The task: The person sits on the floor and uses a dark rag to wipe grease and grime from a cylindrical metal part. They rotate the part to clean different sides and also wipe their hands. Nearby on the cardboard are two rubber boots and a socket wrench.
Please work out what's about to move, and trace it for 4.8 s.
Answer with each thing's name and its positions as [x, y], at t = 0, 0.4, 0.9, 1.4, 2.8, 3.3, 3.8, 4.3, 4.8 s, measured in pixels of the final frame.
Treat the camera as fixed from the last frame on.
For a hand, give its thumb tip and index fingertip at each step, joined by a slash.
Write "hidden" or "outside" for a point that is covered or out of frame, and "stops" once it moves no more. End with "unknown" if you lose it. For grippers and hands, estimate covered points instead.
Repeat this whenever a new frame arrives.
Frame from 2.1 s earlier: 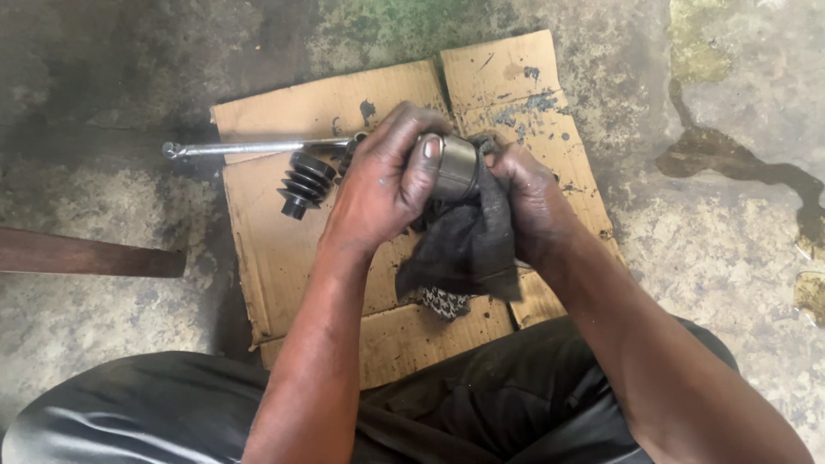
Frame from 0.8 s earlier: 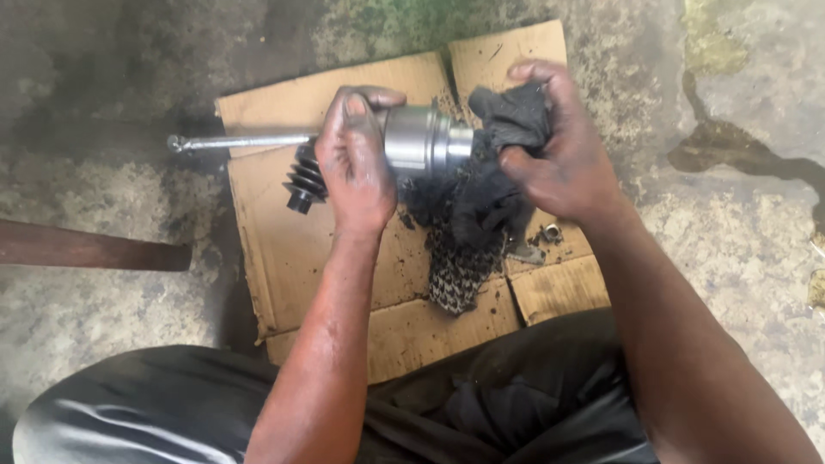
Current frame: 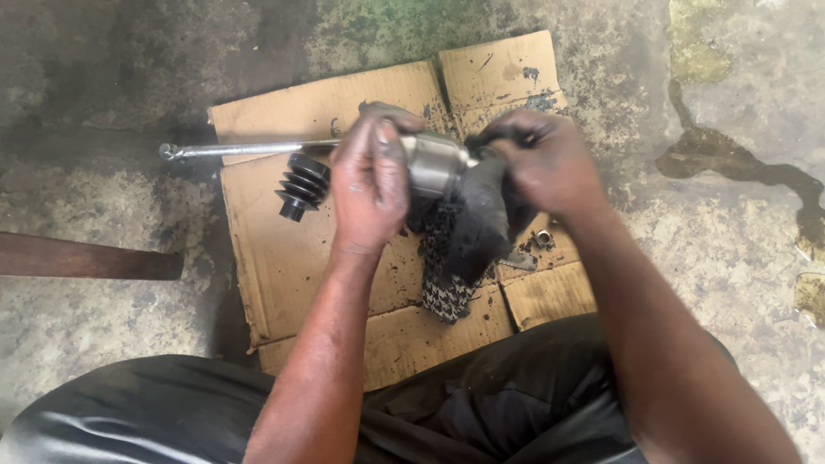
cylindrical steel joint housing: [425, 164] [409, 147] [429, 150] [407, 153] [401, 177] [382, 154] [391, 163] [349, 139] [418, 173]
dark grey rag: [483, 213] [453, 186] [468, 191] [491, 183] [490, 154] [481, 193] [451, 202] [458, 235] [479, 236]
left hand: [388, 124]/[413, 129] [353, 112]/[386, 115] [386, 112]/[417, 123] [339, 114]/[386, 120] [381, 123]/[398, 131] [344, 103]/[383, 109] [364, 112]/[387, 131] [288, 98]/[325, 103] [395, 111]/[411, 138]
right hand: [498, 152]/[490, 152] [446, 175]/[447, 135] [472, 140]/[460, 147] [504, 141]/[500, 116] [551, 113]/[552, 105] [511, 153]/[501, 144] [442, 194]/[423, 185] [496, 159]/[468, 155] [467, 194]/[470, 173]

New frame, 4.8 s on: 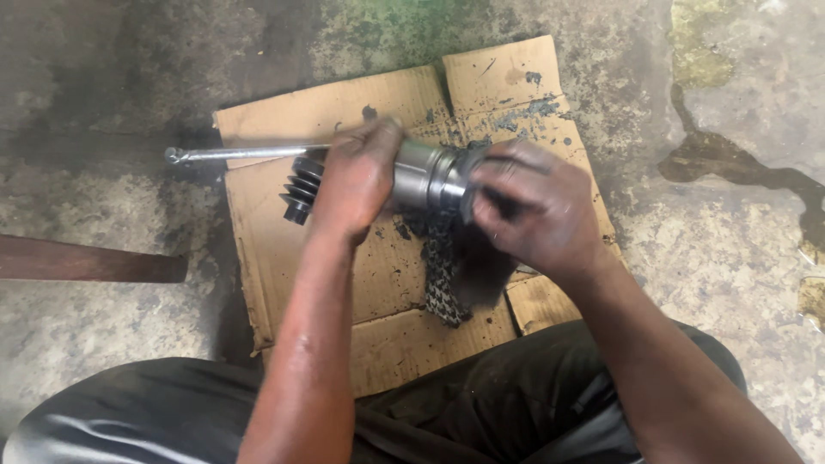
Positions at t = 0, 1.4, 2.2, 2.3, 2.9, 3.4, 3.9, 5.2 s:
cylindrical steel joint housing: [419, 175] [414, 148] [410, 159] [389, 146] [384, 140] [381, 136] [385, 138] [369, 140]
dark grey rag: [480, 238] [435, 231] [494, 148] [495, 147] [472, 180] [471, 175] [454, 179] [444, 185]
black-and-white houndstooth cloth: [442, 281] [442, 281] [442, 281] [442, 281] [442, 281] [442, 281] [442, 281] [457, 243]
left hand: [397, 114]/[412, 141] [404, 103]/[409, 113] [386, 105]/[411, 123] [364, 96]/[404, 129] [353, 88]/[389, 120] [345, 89]/[387, 118] [351, 90]/[383, 118] [334, 93]/[360, 109]
right hand: [468, 197]/[472, 176] [464, 162]/[460, 160] [556, 106]/[552, 90] [567, 108]/[559, 83] [501, 151]/[499, 128] [513, 131]/[507, 128] [498, 168]/[490, 127] [485, 208]/[477, 215]

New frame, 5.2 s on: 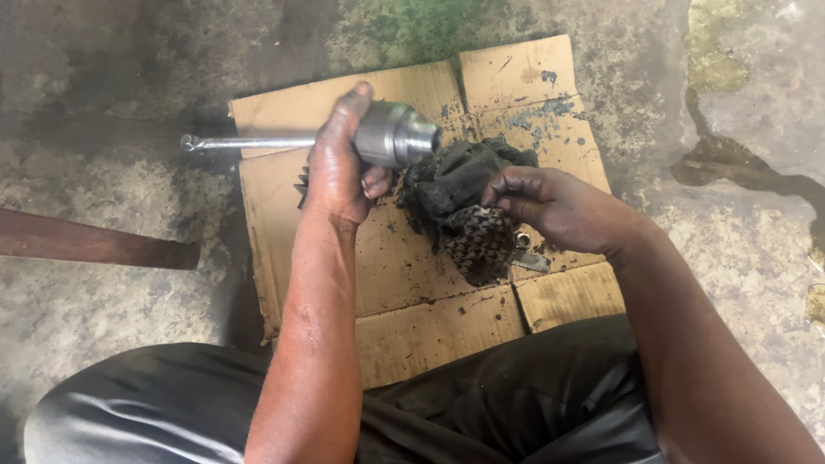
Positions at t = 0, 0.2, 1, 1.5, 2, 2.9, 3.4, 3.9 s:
cylindrical steel joint housing: [393, 135] [411, 140] [405, 139] [406, 137] [405, 139] [416, 198] [431, 235] [407, 225]
dark grey rag: [462, 182] [462, 182] [462, 182] [462, 182] [462, 182] [473, 196] [471, 181] [471, 181]
black-and-white houndstooth cloth: [481, 240] [491, 232] [493, 236] [501, 219] [500, 241] [500, 241] [500, 241] hidden
left hand: [362, 88]/[385, 105] [380, 93]/[399, 113] [368, 90]/[389, 110] [369, 90]/[387, 110] [372, 91]/[393, 114] [439, 203]/[415, 181] [425, 221]/[446, 205] [559, 256]/[574, 227]
right hand: [504, 208]/[495, 214] [515, 198]/[495, 197] [508, 203]/[520, 207] [540, 179]/[535, 178] [521, 176]/[542, 157] [495, 205]/[484, 196] [518, 145]/[511, 123] [742, 318]/[680, 313]

